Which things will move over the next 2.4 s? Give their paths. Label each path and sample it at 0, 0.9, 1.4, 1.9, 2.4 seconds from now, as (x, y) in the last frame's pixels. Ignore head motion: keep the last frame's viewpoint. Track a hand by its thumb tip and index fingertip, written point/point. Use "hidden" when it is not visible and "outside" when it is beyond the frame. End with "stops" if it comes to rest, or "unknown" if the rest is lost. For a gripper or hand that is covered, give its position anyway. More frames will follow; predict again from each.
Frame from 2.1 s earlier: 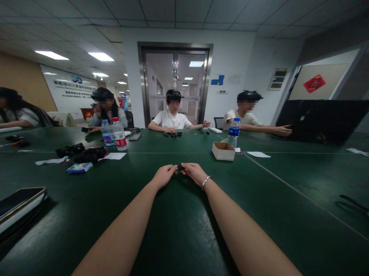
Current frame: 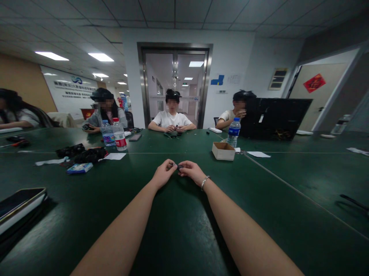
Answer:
left hand: (176, 166)/(175, 167) (175, 164)/(173, 174) (175, 166)/(177, 167) (175, 166)/(176, 166) (174, 163)/(171, 174)

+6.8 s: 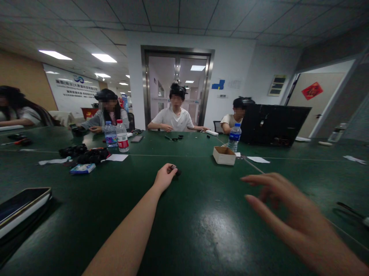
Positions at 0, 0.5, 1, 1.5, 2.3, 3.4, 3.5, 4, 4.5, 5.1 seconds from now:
right hand: (247, 197)/(240, 180) (178, 167)/(178, 165) (181, 170)/(182, 167) (181, 171)/(182, 166) (182, 165)/(183, 167) (182, 169)/(183, 167) (182, 167)/(184, 169) (180, 168)/(183, 166) (181, 169)/(184, 166) (182, 165)/(185, 170)

